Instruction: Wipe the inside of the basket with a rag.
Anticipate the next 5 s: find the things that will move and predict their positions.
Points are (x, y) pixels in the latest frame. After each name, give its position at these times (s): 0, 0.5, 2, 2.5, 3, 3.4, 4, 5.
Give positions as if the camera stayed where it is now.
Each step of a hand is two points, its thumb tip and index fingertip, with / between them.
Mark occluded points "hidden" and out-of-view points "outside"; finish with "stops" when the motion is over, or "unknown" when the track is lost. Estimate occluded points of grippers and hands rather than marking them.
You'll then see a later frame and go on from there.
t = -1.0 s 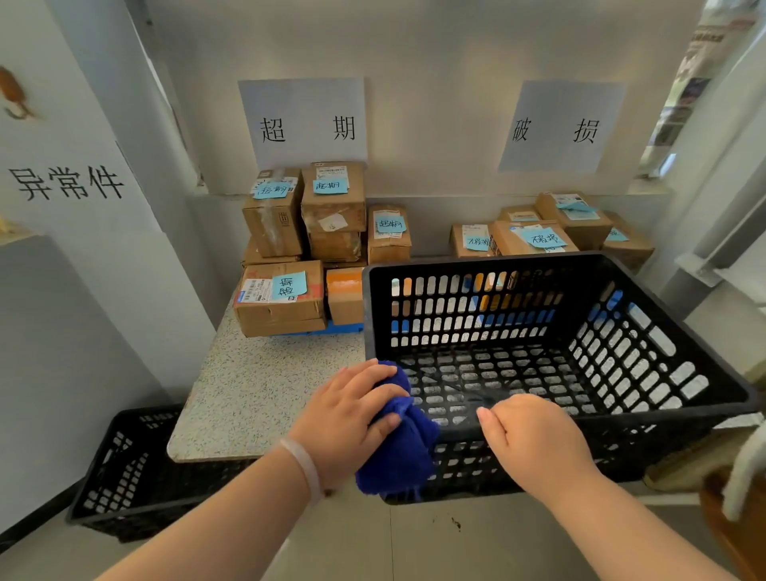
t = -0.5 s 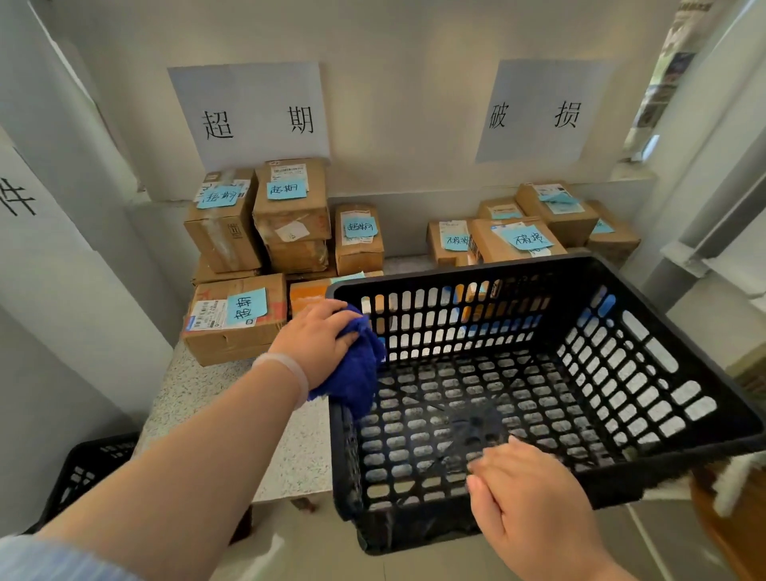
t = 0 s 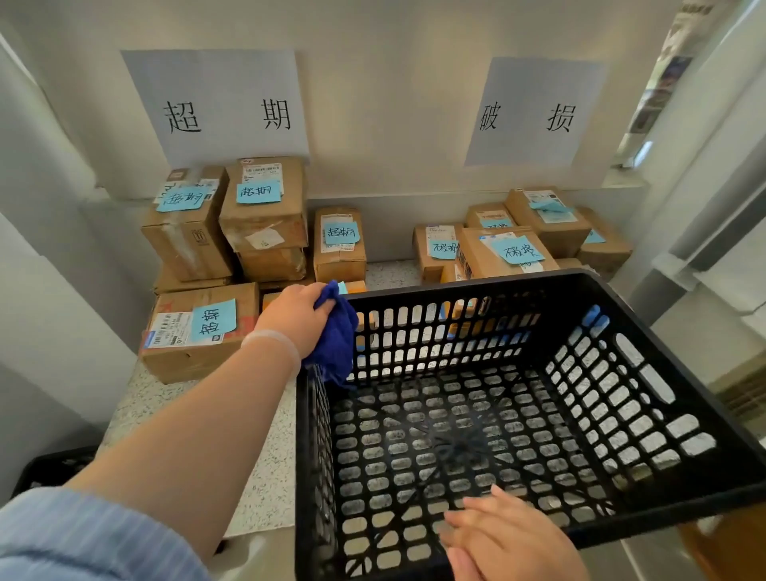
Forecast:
black plastic basket: (497, 425) (508, 438) outside outside (738, 470) (634, 572) hidden hidden
blue rag: (335, 335) (333, 396) outside (742, 393) (742, 393) (742, 393) hidden hidden
left hand: (331, 296)/(334, 298) (306, 416)/(339, 388) outside (576, 351)/(544, 291) (370, 424)/(297, 383) (318, 461)/(292, 441) outside outside
right hand: (458, 508)/(449, 549) (446, 550)/(432, 542) outside (668, 362)/(652, 331) (643, 365)/(635, 329) (659, 411)/(650, 363) (288, 579)/(315, 476) outside

